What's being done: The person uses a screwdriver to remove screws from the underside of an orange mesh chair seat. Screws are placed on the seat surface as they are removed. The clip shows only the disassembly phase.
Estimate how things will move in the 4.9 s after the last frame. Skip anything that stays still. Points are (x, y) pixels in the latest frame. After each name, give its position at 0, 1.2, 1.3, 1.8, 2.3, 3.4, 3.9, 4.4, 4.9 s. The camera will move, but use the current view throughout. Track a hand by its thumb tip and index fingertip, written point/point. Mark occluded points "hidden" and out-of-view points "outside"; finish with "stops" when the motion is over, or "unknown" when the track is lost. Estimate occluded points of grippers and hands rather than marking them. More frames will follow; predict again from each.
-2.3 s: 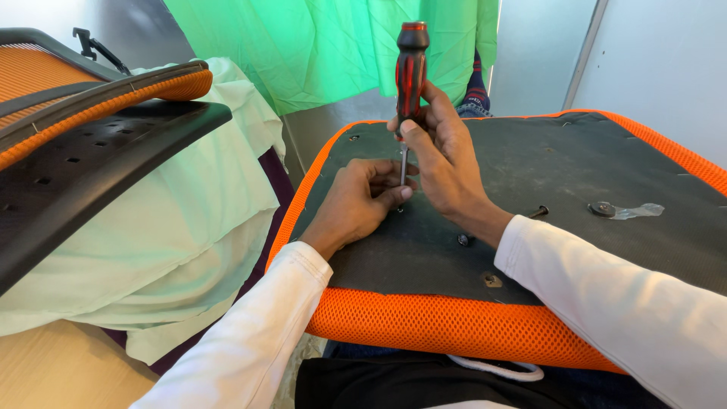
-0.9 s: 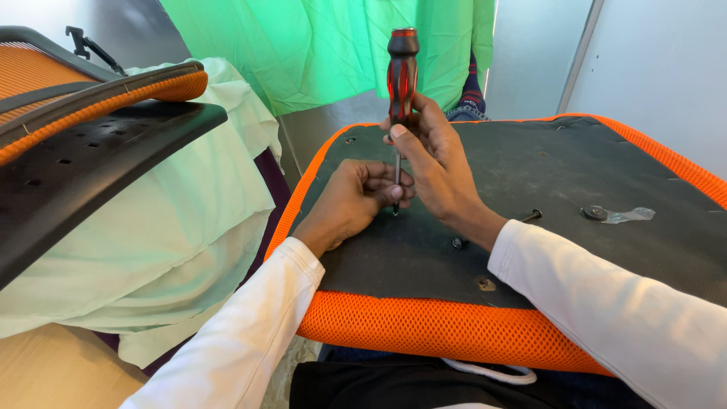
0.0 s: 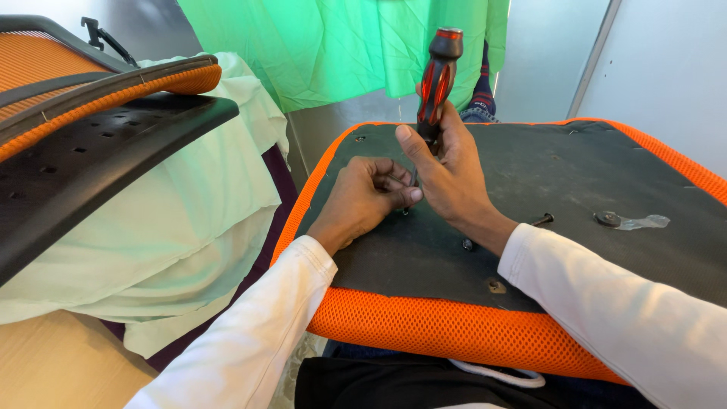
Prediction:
red and black screwdriver: (432, 105) (406, 99) (407, 99) (405, 98) (401, 98) (410, 97) (415, 97) stops
left hand: (416, 198)/(410, 188) (415, 199)/(420, 187) (414, 196)/(421, 188) (416, 193)/(418, 184) (417, 191)/(414, 185) (412, 202)/(396, 200) (420, 203)/(395, 205) (418, 204)/(396, 197) (423, 200)/(394, 205)
right hand: (401, 130)/(411, 94) (406, 126)/(414, 80) (409, 122)/(407, 85) (412, 118)/(409, 85) (398, 128)/(403, 91) (395, 131)/(410, 94) (397, 133)/(416, 96) stops

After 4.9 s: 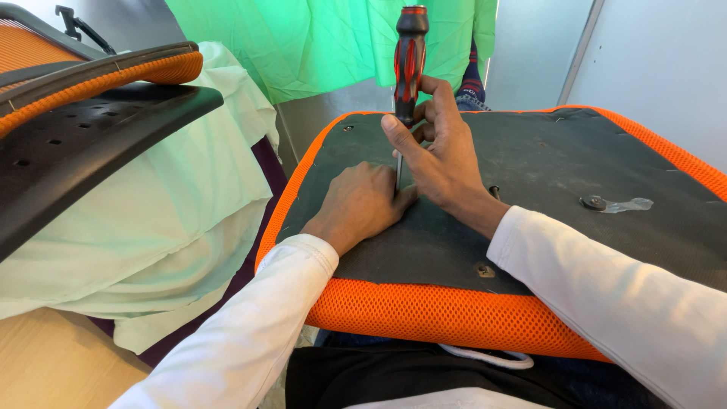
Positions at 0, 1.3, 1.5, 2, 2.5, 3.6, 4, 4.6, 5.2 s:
silver screw: hidden hidden hidden hidden hidden (407, 197) (415, 206) (444, 210) (444, 210)
left hand: (415, 191)/(385, 196) (423, 195)/(391, 198) (423, 195)/(391, 197) (404, 190)/(393, 180) (402, 190)/(393, 177) (415, 173)/(394, 150) (421, 189)/(405, 146) (422, 208)/(419, 155) (425, 203)/(415, 195)

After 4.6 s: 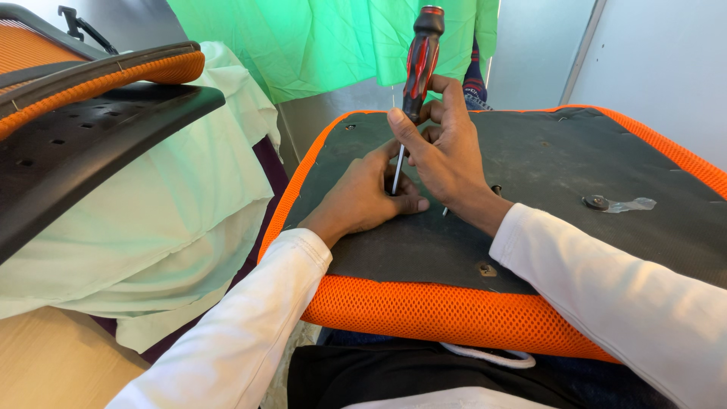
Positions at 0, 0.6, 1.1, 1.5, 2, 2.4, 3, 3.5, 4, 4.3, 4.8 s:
red and black screwdriver: (416, 85) (417, 87) (427, 81) (440, 71) (493, 41) (538, 54) (552, 109) (590, 129) (576, 142) (579, 145) (610, 149)
left hand: (423, 207)/(419, 155) (425, 202)/(416, 194) (417, 203)/(415, 162) (382, 183)/(386, 165) (400, 196)/(394, 185) (481, 174)/(442, 132) (505, 207)/(504, 190) (513, 218)/(538, 186) (572, 235)/(568, 221) (535, 231)/(534, 223) (487, 239)/(501, 228)
right hand: (393, 115)/(418, 87) (395, 115)/(418, 88) (404, 107)/(428, 81) (409, 103)/(443, 67) (459, 60)/(496, 32) (525, 78)/(551, 45) (536, 127)/(554, 137) (584, 147)/(616, 142) (569, 161)/(599, 150) (569, 163)/(603, 153) (600, 166)/(625, 164)

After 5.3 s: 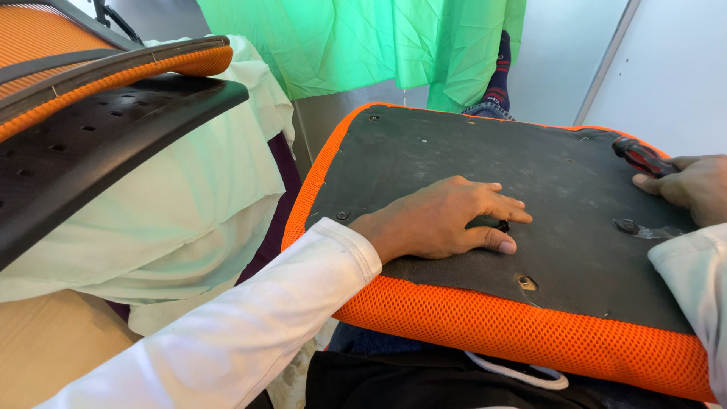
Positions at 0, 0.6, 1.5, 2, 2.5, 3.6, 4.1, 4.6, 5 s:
red and black screwdriver: (650, 164) (648, 170) (633, 167) (632, 175) (650, 146) (455, 66) (454, 64) (456, 63) (403, 58)
orange mesh chair seat: (523, 207) (523, 207) (502, 225) (490, 222) (500, 216) stops
left hand: (515, 254)/(528, 220) (478, 163)/(479, 124) (357, 210)/(338, 183) (334, 217)/(322, 185) (391, 148)/(389, 132) (383, 146)/(399, 134) (383, 140)/(397, 130) (384, 137)/(398, 128) (407, 136)/(394, 133)
right hand: (633, 176)/(648, 174) (635, 188)/(655, 179) (623, 189)/(642, 180) (626, 201)/(644, 178) (631, 165)/(659, 151) (433, 73)/(442, 75) (433, 67)/(439, 71) (434, 67)/(442, 70) (383, 93)/(415, 69)

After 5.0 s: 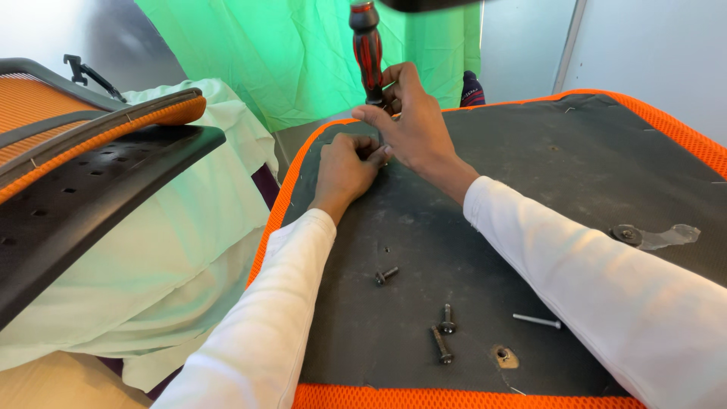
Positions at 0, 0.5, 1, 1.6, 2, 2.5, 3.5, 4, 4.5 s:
red and black screwdriver: (371, 75) (371, 78) (391, 74) (385, 74) (361, 77) (379, 75) (376, 80) (372, 83) (370, 82)
left hand: (389, 151)/(376, 150) (387, 150)/(384, 136) (399, 156)/(385, 155) (388, 155)/(384, 152) (390, 151)/(386, 144) (391, 159)/(383, 150) (387, 158)/(378, 151) stops
right hand: (357, 114)/(386, 85) (378, 120)/(380, 83) (381, 128)/(397, 77) (374, 136)/(381, 93) (381, 134)/(383, 84) (372, 132)/(379, 95) (374, 129)/(377, 88) (366, 138)/(372, 102) (370, 130)/(374, 89)

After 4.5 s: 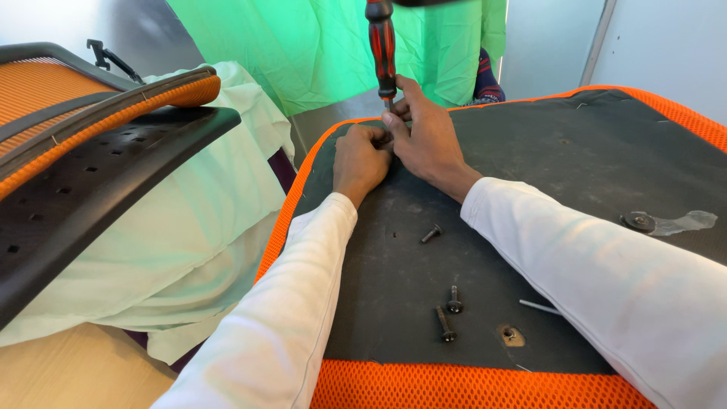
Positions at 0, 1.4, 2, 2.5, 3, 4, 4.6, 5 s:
red and black screwdriver: (385, 66) (401, 62) (381, 74) (382, 72) (394, 76) (389, 72) (397, 76) (399, 78)
right hand: (383, 115)/(389, 73) (391, 112)/(401, 69) (376, 120)/(381, 87) (384, 122)/(393, 75) (375, 118)/(392, 93) (381, 108)/(395, 65) (384, 102)/(403, 63) (385, 103)/(403, 70)

